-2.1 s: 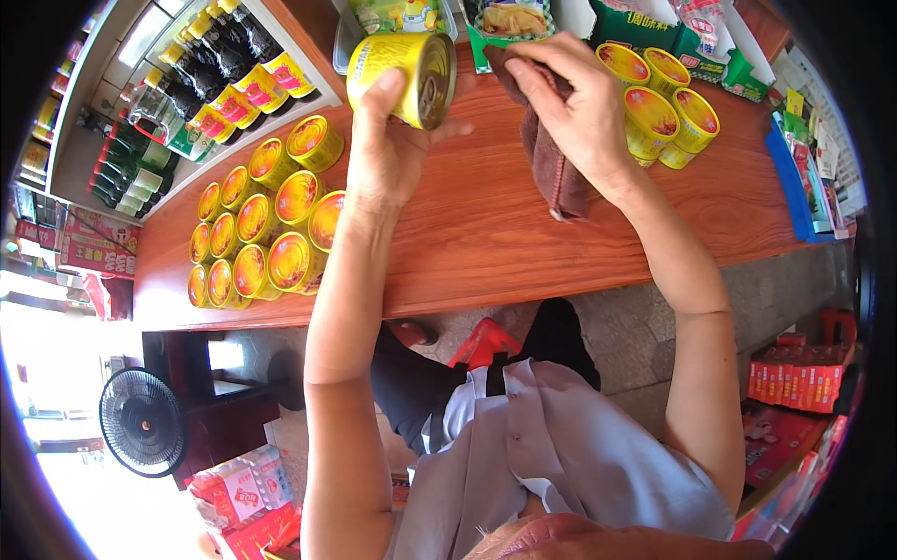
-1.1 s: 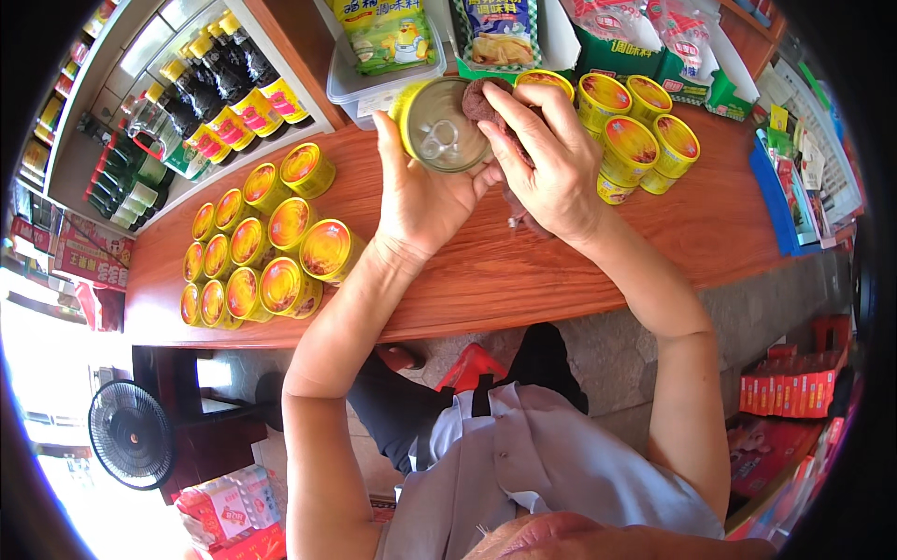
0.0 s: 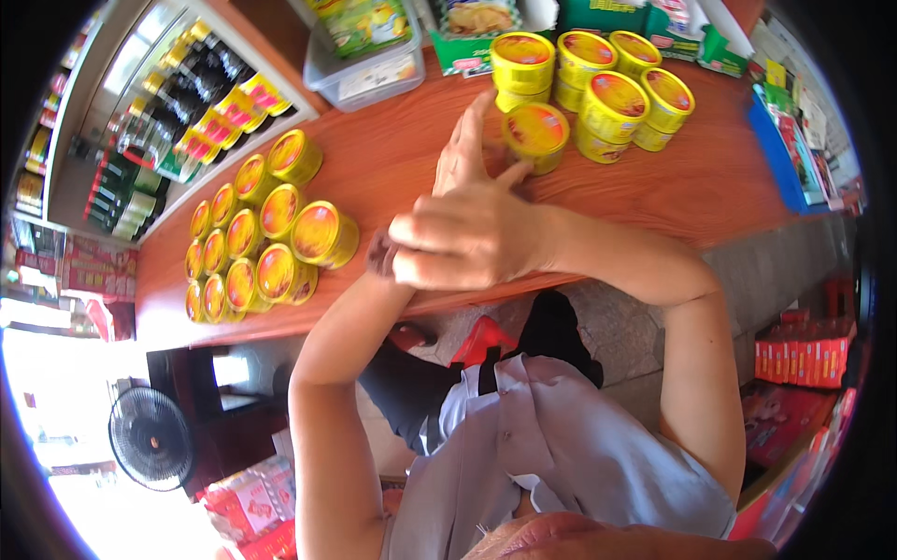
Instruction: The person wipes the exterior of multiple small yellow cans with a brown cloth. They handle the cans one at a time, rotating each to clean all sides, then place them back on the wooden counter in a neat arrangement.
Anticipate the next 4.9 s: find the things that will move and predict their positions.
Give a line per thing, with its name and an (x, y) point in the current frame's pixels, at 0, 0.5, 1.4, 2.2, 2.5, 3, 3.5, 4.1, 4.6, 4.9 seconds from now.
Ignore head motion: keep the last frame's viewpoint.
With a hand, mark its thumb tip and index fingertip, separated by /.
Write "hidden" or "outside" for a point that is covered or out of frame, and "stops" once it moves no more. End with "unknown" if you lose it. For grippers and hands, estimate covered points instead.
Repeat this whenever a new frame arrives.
brown cloth: (384, 255) (542, 199) (410, 132) (413, 162) (445, 86) (463, 115) (428, 122) (416, 142) (501, 100) (491, 103)
small yellow can: (325, 234) (326, 232) (410, 99) (402, 105) (418, 123) (411, 123) (391, 112) (432, 139) (411, 114) (441, 132)
left hand: (523, 187)/(488, 99) (357, 239)/(278, 206) (426, 131)/(376, 69) (429, 132)/(390, 83) (442, 141)/(400, 83) (382, 124)/(433, 101) (333, 99)/(416, 80) (396, 104)/(472, 124) (451, 136)/(395, 69) (483, 184)/(401, 65)
right hand: (416, 266)/(413, 255) (469, 116)/(479, 102) (444, 162)/(413, 132) (441, 179)/(415, 151) (464, 108)/(452, 78) (460, 110)/(446, 82) (449, 140)/(427, 110) (447, 158)/(427, 127) (479, 66)/(471, 39) (463, 90)/(456, 74)

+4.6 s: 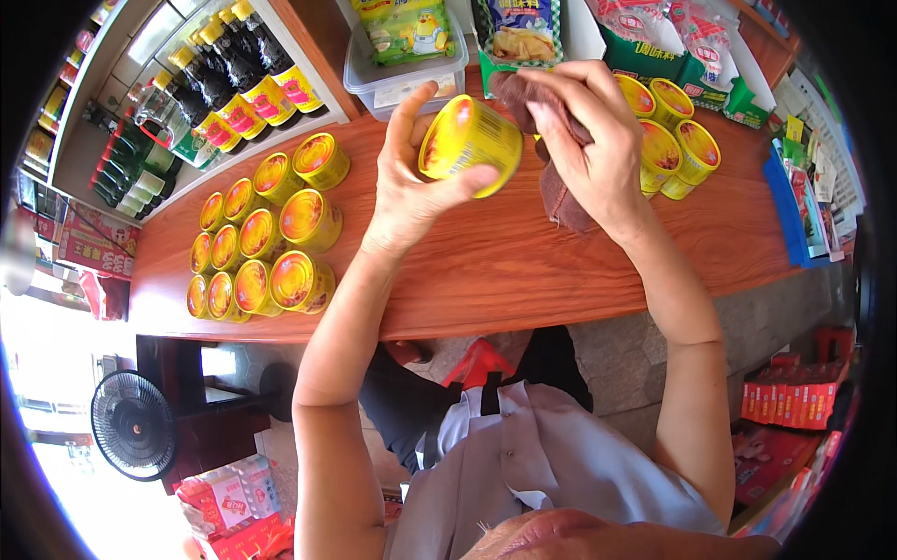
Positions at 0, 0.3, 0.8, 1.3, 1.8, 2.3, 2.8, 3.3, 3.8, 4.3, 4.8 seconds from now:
brown cloth: (549, 140) (541, 142) (437, 338) (473, 314) (493, 376) (457, 219) (461, 177) (507, 136) (506, 164) (484, 169) (547, 125)
small yellow can: (469, 146) (514, 172) (549, 152) (622, 154) (610, 157) (602, 148) stops
small yellow can: (321, 161) (321, 161) (321, 161) (321, 161) (321, 161) (321, 161) (381, 137) (479, 128) (509, 162) (473, 124) (473, 124)
left hand: (494, 169)/(437, 89) (519, 221)/(449, 87) (530, 185)/(468, 104) (596, 186)/(559, 111) (598, 198)/(558, 101) (367, 138)/(294, 112) (411, 153)/(343, 121) (488, 145)/(451, 76) (509, 169)/(516, 107) (478, 144)/(447, 72) (525, 166)/(458, 82)
right hand: (532, 102)/(528, 73) (515, 125)/(510, 108) (449, 331)/(443, 319) (448, 338)/(448, 326) (479, 445)/(470, 442) (470, 226)/(456, 206) (476, 191)/(466, 161) (512, 146)/(515, 112) (515, 169)/(515, 140) (494, 182)/(494, 158) (540, 119)/(553, 93)

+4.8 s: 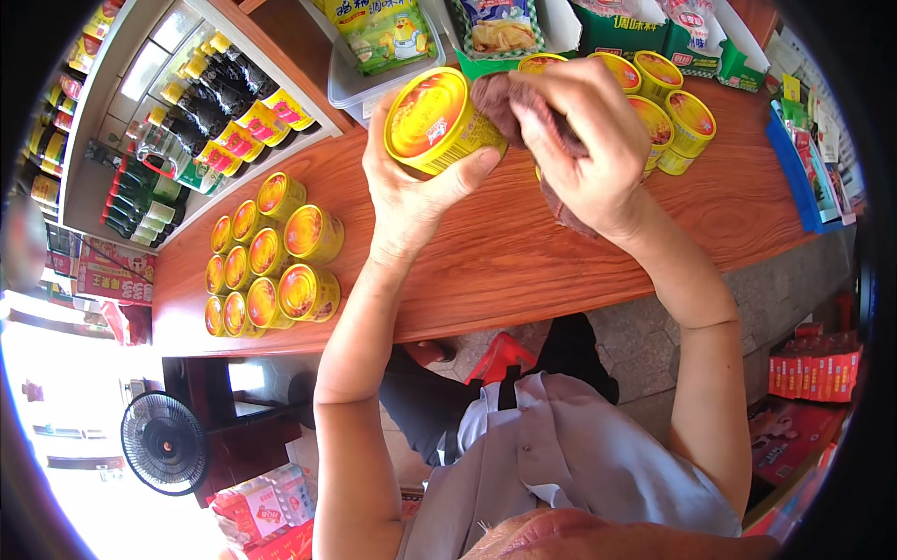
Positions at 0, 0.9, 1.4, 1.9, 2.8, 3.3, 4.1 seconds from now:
brown cloth: (516, 115) (522, 109) (480, 130) (473, 152) (428, 282) (436, 223) (485, 137)
small yellow can: (443, 125) (488, 174) (468, 149) (485, 158) (484, 112) stops
small yellow can: (313, 232) (313, 232) (313, 232) (313, 232) (313, 232) (310, 227) (456, 169)
left hand: (502, 159)/(429, 84) (393, 133)/(492, 119) (387, 105)/(483, 116) (422, 103)/(504, 143) (503, 154)/(458, 81) (344, 224)/(284, 191) (488, 199)/(438, 145)
right hand: (509, 110)/(515, 82) (514, 97)/(510, 80) (503, 137)/(485, 100) (486, 157)/(476, 130) (454, 277)/(439, 266) (463, 226)/(434, 211) (480, 145)/(481, 114)

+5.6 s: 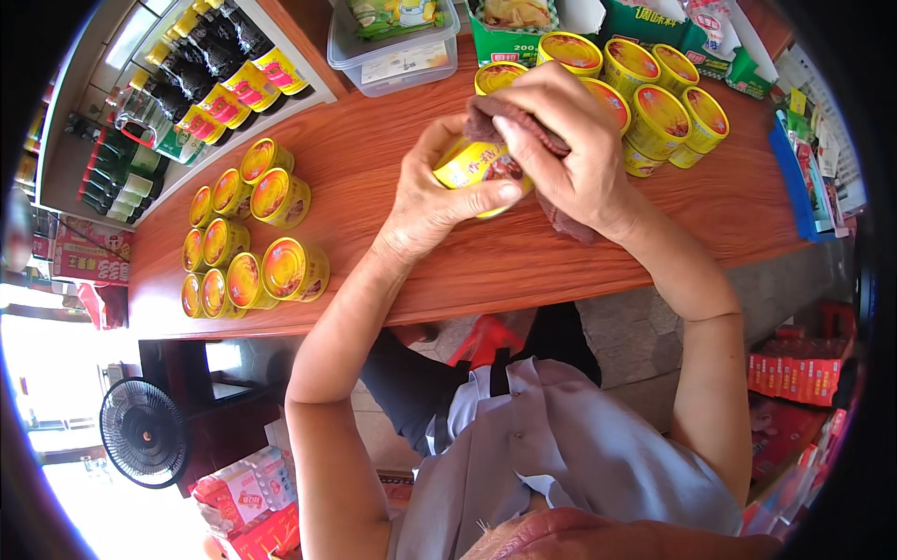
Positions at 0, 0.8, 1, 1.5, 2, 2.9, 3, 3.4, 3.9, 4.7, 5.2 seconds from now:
brown cloth: (516, 129) (501, 139) (478, 102) (446, 161) (446, 138) (529, 195) (536, 194) (533, 193) (526, 199) (482, 219) (474, 212)
small yellow can: (482, 174) (436, 131) (437, 125) (476, 146) (432, 120) (483, 60) (496, 60) (495, 69) (506, 67) stops
left hand: (510, 183)/(479, 123) (352, 103)/(451, 89) (358, 102)/(449, 90) (411, 110)/(481, 123) (363, 98)/(443, 88) (509, 89)/(454, 27) (516, 84)/(472, 27) (525, 94)/(471, 36) unknown
right hand: (500, 125)/(496, 98) (487, 132)/(480, 85) (492, 139)/(478, 98) (479, 198)/(452, 167) (484, 165)/(462, 142) (461, 259)/(457, 248) (460, 261)/(461, 249) (455, 263)/(457, 251) (456, 276)/(446, 263) (460, 264)/(445, 253) (465, 248)/(444, 237)

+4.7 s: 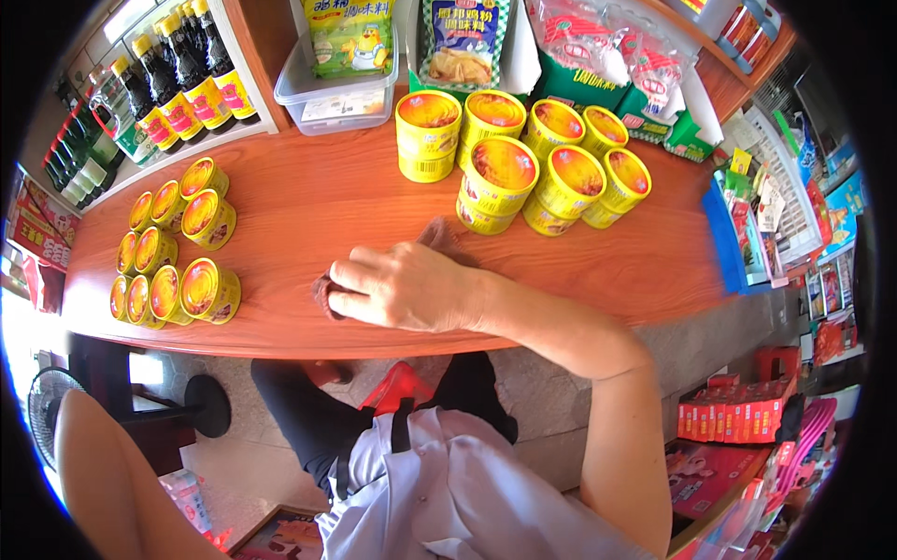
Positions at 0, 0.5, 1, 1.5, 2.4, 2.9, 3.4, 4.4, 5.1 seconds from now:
brown cloth: (385, 269) (377, 262) (362, 259) (371, 254) (362, 199) (386, 178) (401, 161) (354, 226) (363, 207)
small yellow can: (209, 290) (209, 290) (209, 290) (208, 287) (342, 184) (327, 183) (337, 193) (354, 197) (342, 210)
left hand: (450, 537)/outside (409, 546)/outside (237, 301)/(188, 267) (240, 292)/(182, 262) (365, 209)/(341, 143) (359, 201)/(326, 139) (371, 211)/(330, 146) (311, 164)/(393, 183) (377, 216)/(355, 159)
right hand: (360, 311)/(346, 297) (365, 295)/(346, 283) (357, 298)/(340, 255) (368, 291)/(364, 258) (382, 246)/(365, 213) (401, 220)/(385, 193) (415, 193)/(396, 168) (375, 256)/(364, 230) (388, 231)/(374, 206)

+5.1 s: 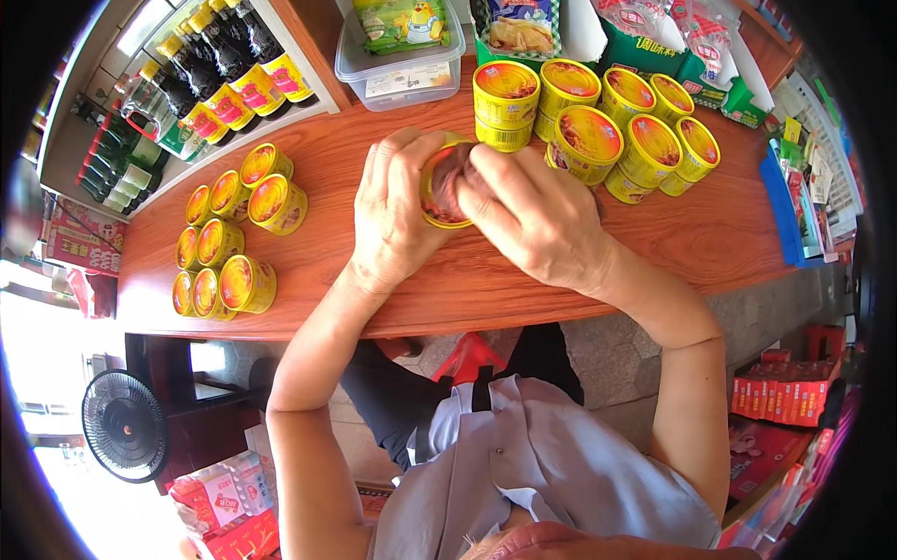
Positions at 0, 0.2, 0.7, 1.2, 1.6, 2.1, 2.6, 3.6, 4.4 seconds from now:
brown cloth: (454, 179) (465, 173) (475, 256) (471, 248) (423, 247) (484, 131) (481, 142) (462, 162) (458, 155)
small yellow can: (448, 183) (462, 180) (444, 141) (459, 121) stops
small yellow can: (278, 204) (278, 204) (278, 204) (305, 200) (327, 197) (449, 130) (468, 168) (433, 156) (420, 137)
left hand: (463, 186)/(443, 131) (466, 197)/(444, 130) (453, 165)/(399, 115) (330, 152)/(250, 126) (361, 206)/(285, 171) (460, 132)/(420, 82) (482, 173)/(452, 117) (408, 127)/(456, 126) (341, 115)/(439, 102)
right hand: (481, 202)/(467, 177) (482, 200)/(482, 175) (451, 296)/(437, 284) (453, 281)/(442, 268) (450, 268)/(433, 252) (495, 153)/(491, 122) (492, 165)/(486, 139) (483, 193)/(471, 169) (472, 199)/(456, 169)

